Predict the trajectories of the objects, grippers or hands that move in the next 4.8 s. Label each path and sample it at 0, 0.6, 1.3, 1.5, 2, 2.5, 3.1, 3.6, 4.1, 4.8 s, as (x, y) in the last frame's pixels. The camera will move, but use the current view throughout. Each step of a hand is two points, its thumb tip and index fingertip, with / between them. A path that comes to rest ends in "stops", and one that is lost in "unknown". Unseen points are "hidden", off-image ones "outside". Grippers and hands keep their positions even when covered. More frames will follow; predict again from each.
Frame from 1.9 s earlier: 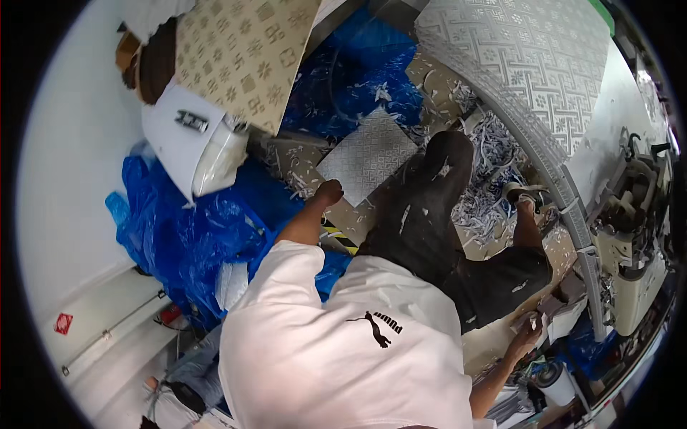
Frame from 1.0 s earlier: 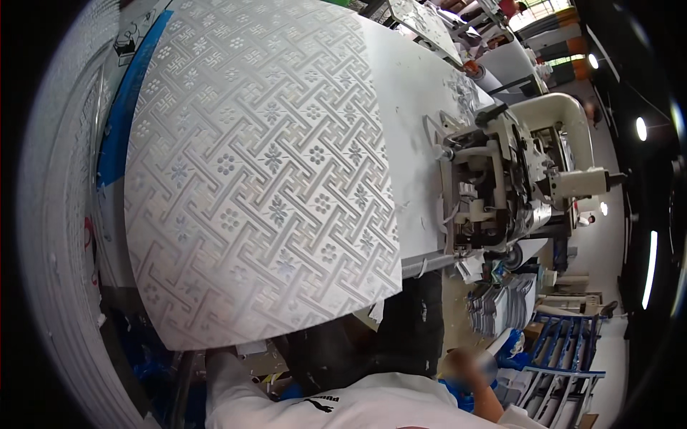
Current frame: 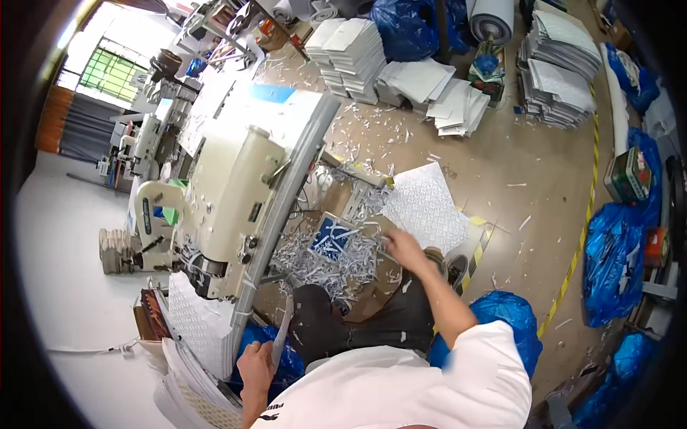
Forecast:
silver patterned sheet: (282, 334) (422, 78) (322, 10) (295, 25) (268, 39) (244, 39) (237, 17) hidden hidden hidden
left hand: (269, 347)/(269, 347) (243, 94)/(233, 97) (270, 29)/(270, 32) (241, 58)/(236, 62) (237, 88)/(234, 95) (264, 102)/(267, 109) (188, 86)/(189, 91) (211, 54)/(213, 59) (236, 37)/(239, 41) outside
right hand: (388, 243)/(388, 236) (531, 115)/(508, 114) outside outside (281, 21)/(280, 23) (252, 24)/(251, 27) (243, 11)/(246, 9) (238, 42)/(240, 43) (238, 57)/(237, 59) (235, 88)/(240, 89)

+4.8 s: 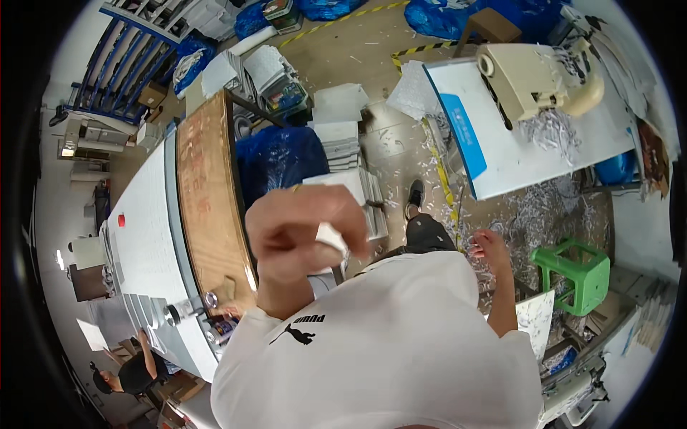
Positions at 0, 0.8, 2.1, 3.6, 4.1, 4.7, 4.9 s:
silver patterned sheet: hidden hidden (608, 73) (601, 64) (575, 25) (564, 24) (564, 29)
left hand: (347, 242)/(355, 207) outside (566, 42)/(578, 48) (584, 64)/(584, 66) (547, 13)/(548, 13) (569, 38)/(576, 48) (574, 41)/(579, 51)
right hand: (478, 235)/(474, 233) (412, 46)/(413, 48) (522, 14)/(524, 20) (542, 26)/(544, 32) (574, 54)/(575, 60) (548, 26)/(554, 37) (551, 37)/(555, 48)

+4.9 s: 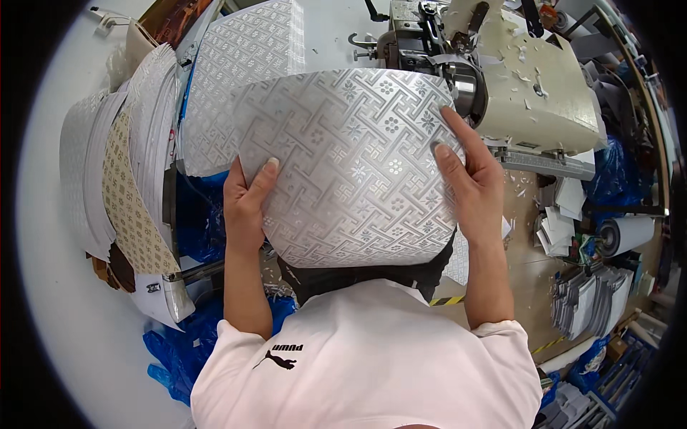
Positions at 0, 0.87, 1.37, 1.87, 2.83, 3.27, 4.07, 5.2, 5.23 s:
silver patterned sheet: (352, 166) (413, 152) (518, 148) (547, 207) (302, 160) (320, 150) (453, 154) (522, 156) (523, 156)
left hand: (274, 164)/(270, 141) (340, 143)/(340, 128) (470, 145)/(472, 133) (464, 242)/(483, 213) (174, 193)/(179, 179) (188, 183)/(193, 169) (345, 180)/(351, 165) (452, 174)/(457, 167) (453, 174)/(458, 167)
right hand: (438, 149)/(445, 114) (494, 131)/(494, 107) (579, 142)/(578, 120) (566, 212)/(567, 149) (428, 115)/(432, 92) (448, 112)/(453, 92) (568, 125)/(566, 107) (611, 134)/(610, 114) (612, 135)/(612, 115)

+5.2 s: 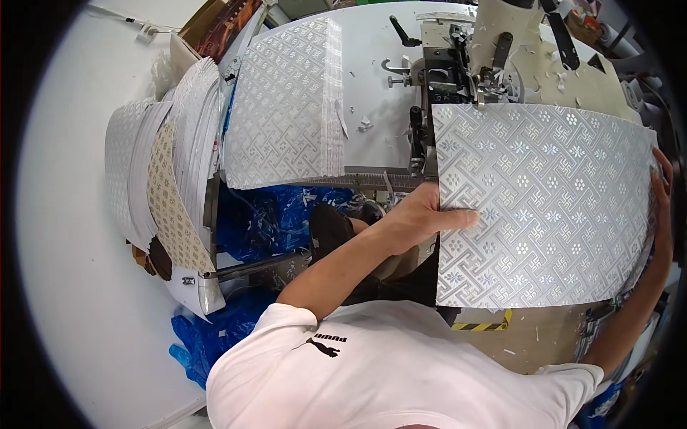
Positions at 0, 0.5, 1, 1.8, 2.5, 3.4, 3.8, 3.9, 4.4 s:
silver patterned sheet: (553, 204) (573, 205) (611, 231) (472, 299) (482, 314) (459, 245) (378, 227) (375, 223) (378, 219)
left hand: (476, 219)/(485, 209) (502, 217)/(512, 205) (554, 246)/(562, 233) (411, 286)/(414, 279) (409, 305)/(416, 297) (304, 188)/(307, 170) (235, 196)/(238, 179) (232, 191)/(237, 175) (250, 173)/(257, 164)

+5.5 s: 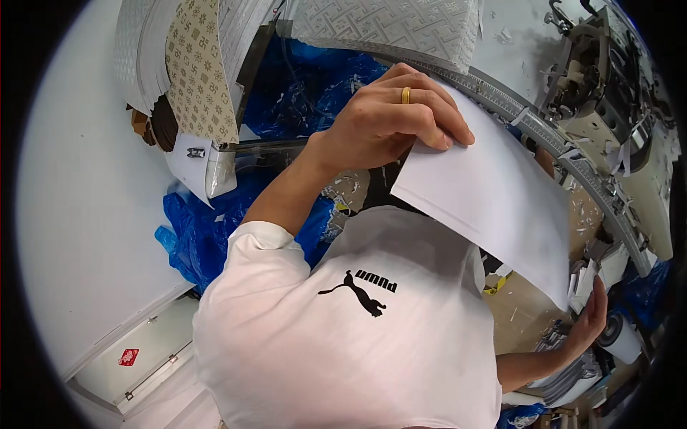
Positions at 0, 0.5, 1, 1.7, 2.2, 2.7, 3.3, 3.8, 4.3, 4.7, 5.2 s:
silver patterned sheet: (494, 193) (531, 161) (520, 117) (537, 111) (601, 174) (623, 200) (633, 213) (580, 328) (563, 340) (562, 331) (566, 321)
left hand: (440, 156)/(444, 153) (474, 123)/(488, 92) (429, 74)/(431, 62) (459, 64)/(460, 52) (559, 139)/(559, 131) (601, 179)/(603, 173) (620, 200)/(619, 196) (558, 294)/(572, 317) (527, 306)/(534, 332) (512, 285)/(516, 311) (462, 317)/(555, 293)
right hand: (595, 295)/(603, 281) (543, 214)/(563, 182) (598, 149)/(607, 129) (613, 146)/(618, 129) (653, 206)/(659, 189) (667, 233)/(672, 217) (666, 264)/(673, 249) (614, 344)/(617, 341) (588, 358)/(600, 360) (589, 358)/(596, 365) (608, 345)/(613, 352)

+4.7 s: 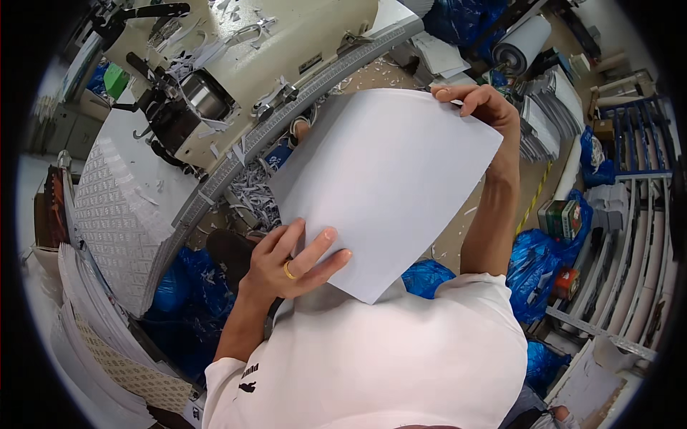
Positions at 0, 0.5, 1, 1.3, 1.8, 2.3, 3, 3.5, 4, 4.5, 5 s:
silver patterned sheet: (386, 188) (324, 213) (242, 230) (240, 220) (242, 166) (249, 149) (248, 143) (245, 144) (248, 146) (247, 158) (246, 148)
left hand: (323, 247)/(343, 251) (294, 325)/(301, 221) (220, 248)/(209, 213) (174, 240)/(172, 224) (157, 214)/(164, 206) (164, 199)/(172, 192) (164, 198)/(171, 192) (163, 199)/(171, 193) (160, 201)/(169, 193) (152, 198)/(162, 192) (159, 194)/(168, 186)
right hand: (449, 130)/(466, 111) (402, 113)/(414, 100) (313, 151)/(300, 135) (394, 130)/(379, 115) (377, 52)/(372, 43) (381, 26)/(376, 20) (367, 18)/(363, 14) (360, 13)/(358, 10) (364, 8)/(361, 3) (352, 5)/(353, 0) outside

